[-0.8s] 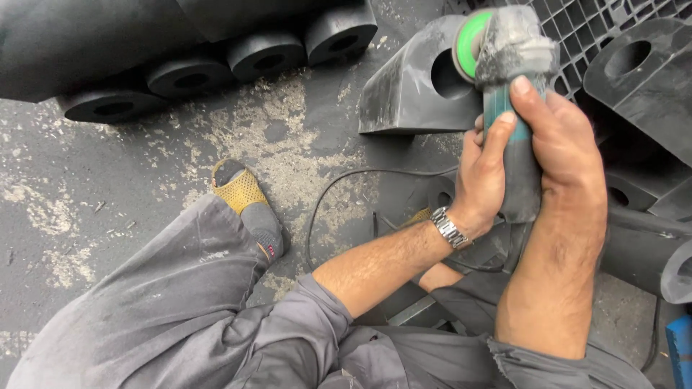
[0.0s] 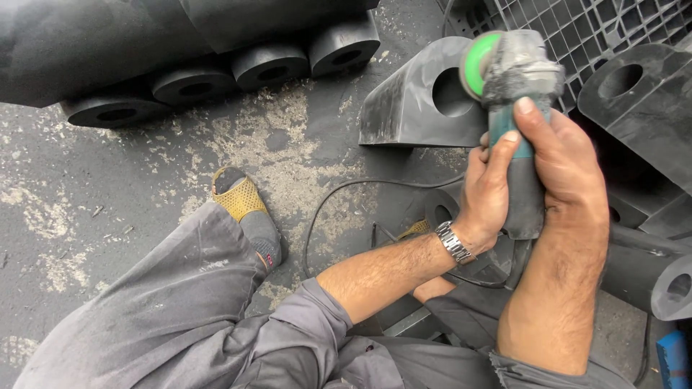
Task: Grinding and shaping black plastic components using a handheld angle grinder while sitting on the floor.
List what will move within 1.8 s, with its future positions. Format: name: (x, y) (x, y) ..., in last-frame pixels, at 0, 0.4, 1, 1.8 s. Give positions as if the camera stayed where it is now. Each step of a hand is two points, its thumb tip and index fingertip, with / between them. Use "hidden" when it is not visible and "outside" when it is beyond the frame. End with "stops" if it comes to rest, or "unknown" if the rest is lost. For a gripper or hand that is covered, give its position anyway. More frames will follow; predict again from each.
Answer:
teal angle grinder with green disc: (516, 128) (517, 112) (473, 125) (518, 183)
left hand: (505, 137)/(510, 137) (500, 123)/(513, 126) (475, 142)/(485, 135) (516, 205)/(510, 202)
right hand: (517, 103)/(498, 116) (513, 89)/(496, 104) (481, 107)/(471, 115) (537, 161)/(502, 173)

